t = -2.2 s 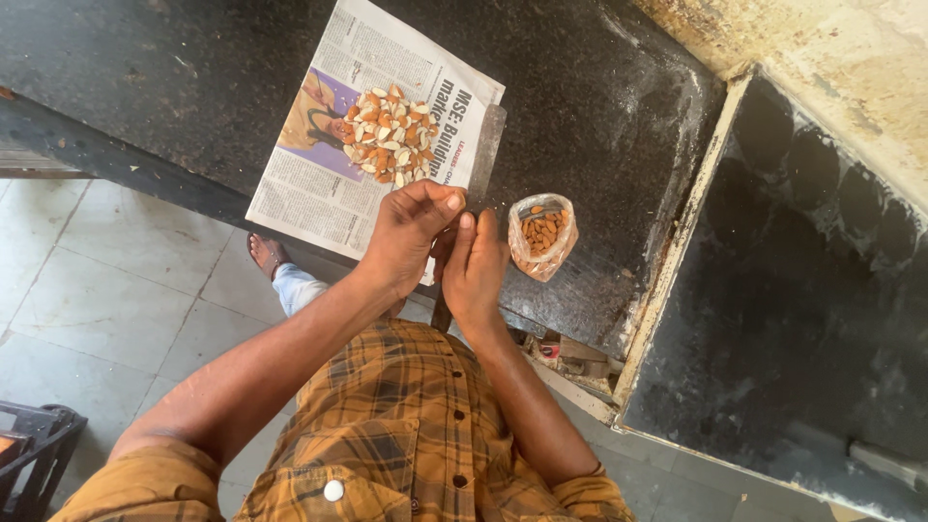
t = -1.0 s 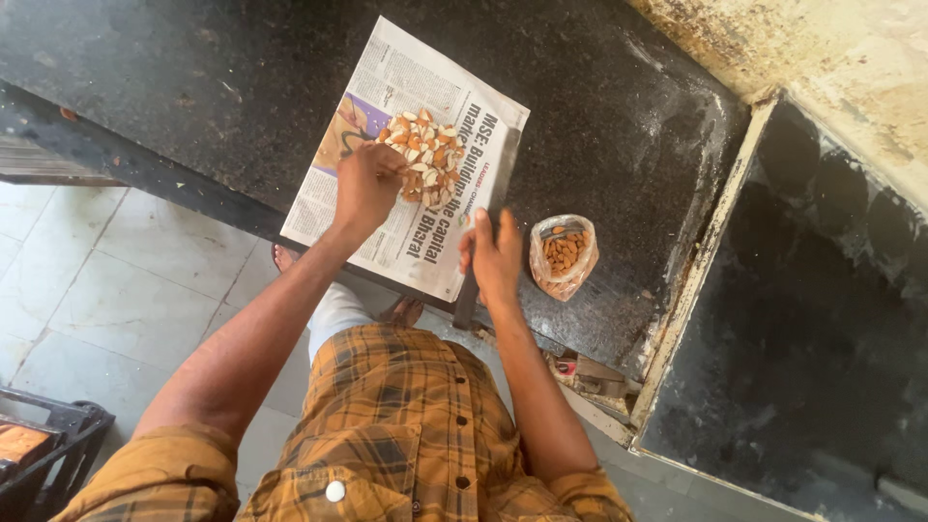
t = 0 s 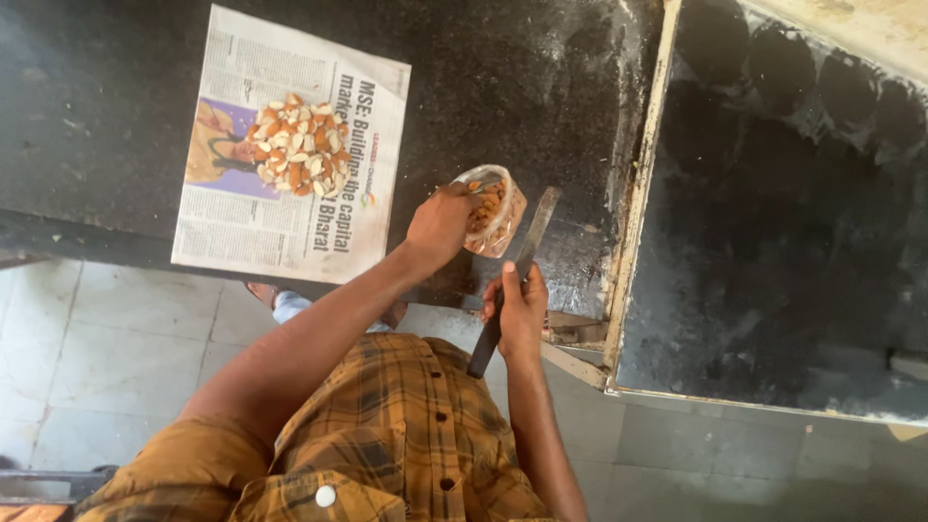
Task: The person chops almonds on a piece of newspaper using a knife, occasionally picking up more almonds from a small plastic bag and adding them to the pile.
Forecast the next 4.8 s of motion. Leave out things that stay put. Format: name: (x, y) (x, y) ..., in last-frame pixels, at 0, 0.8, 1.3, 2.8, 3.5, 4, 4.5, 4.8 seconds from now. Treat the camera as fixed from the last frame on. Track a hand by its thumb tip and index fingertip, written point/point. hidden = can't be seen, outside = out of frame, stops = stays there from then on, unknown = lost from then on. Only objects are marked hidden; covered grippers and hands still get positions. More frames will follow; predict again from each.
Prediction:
long knife with dark handle: (515, 280) (509, 257) (430, 248) (289, 172) (291, 170) (299, 180) (304, 186) (308, 179)
almond: hidden (483, 255) (398, 237) (278, 157) (271, 151) (286, 159) (297, 163) (297, 157)
left hand: (465, 215)/(479, 202) (470, 260)/(480, 259) (394, 243)/(404, 236) (264, 151)/(277, 160) (261, 150)/(274, 159) (277, 156)/(288, 165) (289, 159)/(302, 172) (287, 155)/(299, 169)
right hand: (509, 263)/(507, 274) (491, 247)/(493, 243) (411, 243)/(416, 235) (279, 169)/(290, 192) (277, 169)/(285, 182) (286, 170)/(292, 187) (291, 171)/(291, 189) (297, 171)/(299, 192)

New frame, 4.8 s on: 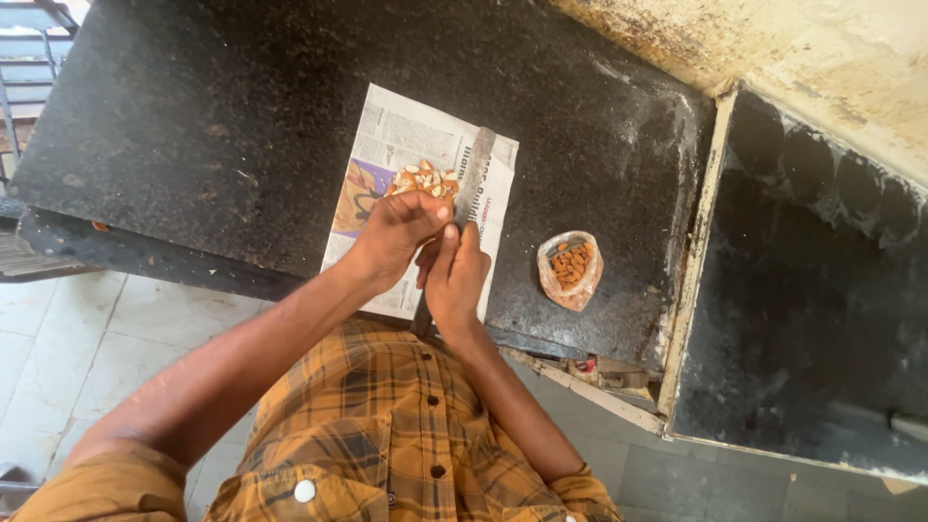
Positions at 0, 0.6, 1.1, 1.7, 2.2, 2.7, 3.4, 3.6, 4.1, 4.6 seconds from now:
long knife with dark handle: (454, 232) (452, 222) (443, 231) (445, 227) (484, 232) (562, 311) (585, 330) (562, 296) (442, 277) (391, 231)
almond: (450, 212) (450, 206) (439, 204) (432, 203) hidden hidden hidden hidden hidden hidden
almond: hidden hidden hidden hidden hidden hidden hidden (529, 264) (411, 254) (380, 212)
left hand: (442, 209)/(448, 223) (442, 205)/(448, 209) (436, 204)/(432, 204) (423, 196)/(428, 201) (414, 185)/(418, 182) (532, 250)/(536, 246) (545, 250)/(558, 244) (528, 264)/(527, 267) (402, 258)/(410, 255) (370, 208)/(383, 219)
right hand: (448, 225)/(440, 242) (447, 207)/(437, 221) (452, 202)/(425, 222) (479, 198)/(429, 217) (502, 210)/(466, 235) (603, 305)/(553, 307) (611, 315)/(575, 328) (545, 285)/(546, 288) (443, 270)/(434, 286) (384, 230)/(381, 239)

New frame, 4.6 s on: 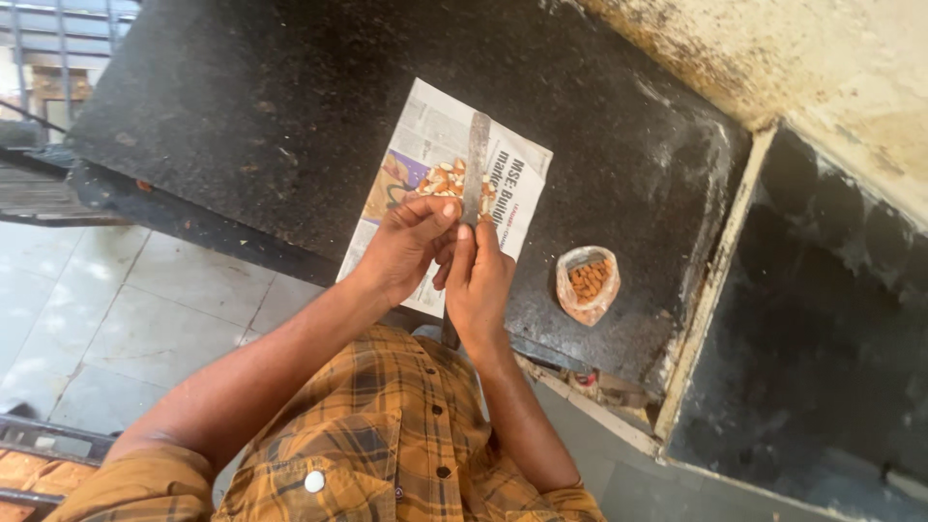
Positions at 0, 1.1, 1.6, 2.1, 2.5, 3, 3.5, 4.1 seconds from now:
long knife with dark handle: (467, 229) (487, 220) (476, 222) (496, 225) (534, 291) (598, 342) (625, 371) (570, 293)
almond: (457, 209) (480, 200) (479, 205) (457, 185) hidden hidden hidden hidden
left hand: (449, 204)/(459, 216) (472, 198)/(478, 208) (475, 203)/(478, 216) (459, 190)/(456, 185) (458, 145)/(464, 141) (594, 263)/(602, 262) (595, 278)/(601, 274) (551, 282)/(551, 287)
right hand: (462, 228)/(455, 235) (480, 219)/(474, 241) (472, 215)/(459, 231) (495, 209)/(484, 221) (540, 276)/(529, 288) (612, 330)/(595, 335) (638, 359)/(623, 366) (554, 275)/(561, 281)

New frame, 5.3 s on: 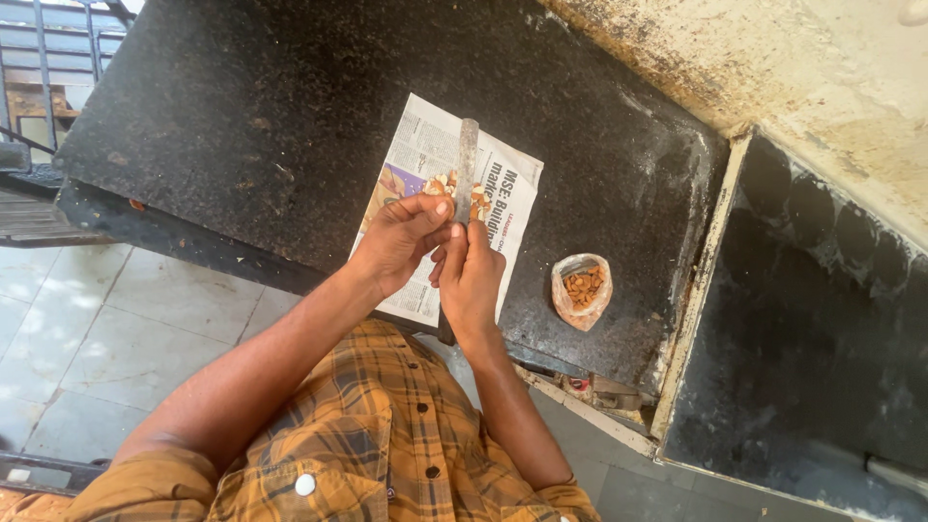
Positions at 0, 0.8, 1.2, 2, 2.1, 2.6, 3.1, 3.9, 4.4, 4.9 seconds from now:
long knife with dark handle: (458, 231) (460, 242) (465, 245) (462, 239) (462, 240) (464, 241) (467, 236) (503, 232) (511, 232) (492, 231)
almond: (450, 207) (454, 213) (458, 215) (456, 210) (452, 210) (459, 209) (467, 206) (478, 216) (478, 221) (487, 207)
left hand: (439, 205)/(447, 212) (447, 210)/(451, 214) (453, 209)/(454, 215) (449, 207)/(455, 215) (447, 206)/(455, 215) (455, 204)/(460, 210) (461, 210)/(466, 219) (469, 209)/(480, 205) (473, 221)/(482, 222) (478, 202)/(488, 209)
right hand: (453, 227)/(449, 240) (458, 230)/(448, 243) (461, 229)/(454, 246) (457, 222)/(446, 236) (458, 219)/(447, 234) (463, 221)/(450, 233) (468, 222)/(453, 237) (476, 226)/(485, 233) (515, 226)/(489, 240) (489, 223)/(480, 247)

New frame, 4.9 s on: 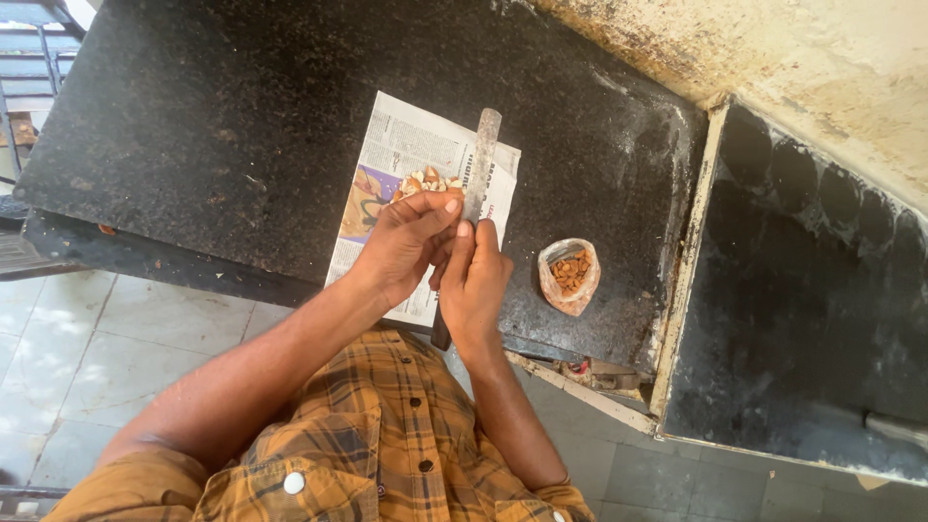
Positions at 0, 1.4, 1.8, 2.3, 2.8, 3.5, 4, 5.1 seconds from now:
long knife with dark handle: (465, 229) (467, 230) (468, 235) (467, 223) (465, 216) (512, 253) (592, 349) (550, 304)
left hand: (450, 201)/(461, 206) (452, 208)/(458, 218) (458, 211)/(463, 220) (462, 207)/(469, 205) (448, 199)/(450, 191) (428, 181)/(438, 175) (563, 265)/(577, 260) (517, 296)/(524, 300)
right hand: (461, 221)/(456, 246) (461, 219)/(453, 241) (465, 220)/(448, 236) (477, 212)/(444, 220) (492, 201)/(446, 230) (537, 233)/(499, 255) (622, 340)/(586, 347) (526, 294)/(533, 296)

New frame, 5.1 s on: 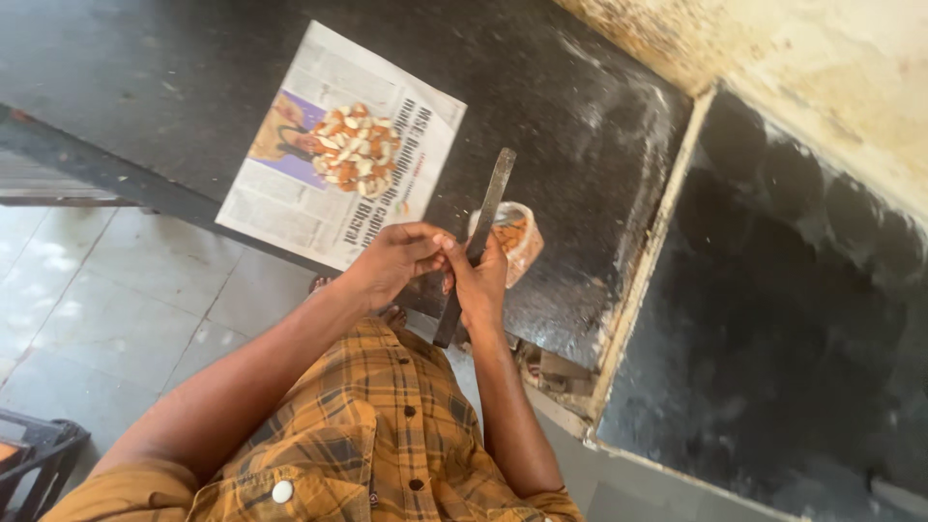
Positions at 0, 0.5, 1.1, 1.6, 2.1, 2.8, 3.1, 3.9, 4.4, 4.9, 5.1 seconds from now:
long knife with dark handle: (476, 248) (375, 214) (329, 152) (332, 148) (333, 151) (344, 157) (344, 150) (398, 144) (396, 151) (357, 158) (348, 150)
almond: (442, 244) (349, 175) (321, 135) (323, 131) (319, 130) (341, 133) (343, 131) (343, 147) (345, 145) (343, 133) (340, 133)
left hand: (441, 237)/(450, 243) (341, 175)/(353, 182) (309, 130)/(322, 141) (310, 128)/(325, 138) (306, 129)/(317, 138) (330, 128)/(338, 144) (331, 128)/(341, 142) (328, 152)/(333, 117) (338, 147)/(350, 140) (328, 132)/(336, 136) (329, 129)/(341, 139)
right hand: (448, 234)/(459, 239) (372, 201)/(368, 215) (321, 146)/(321, 167) (321, 143)/(322, 165) (321, 147)/(323, 170) (336, 146)/(331, 166) (337, 138)/(333, 162) (359, 145)/(377, 143) (347, 158)/(369, 155) (349, 154)/(343, 171) (340, 145)/(335, 166)

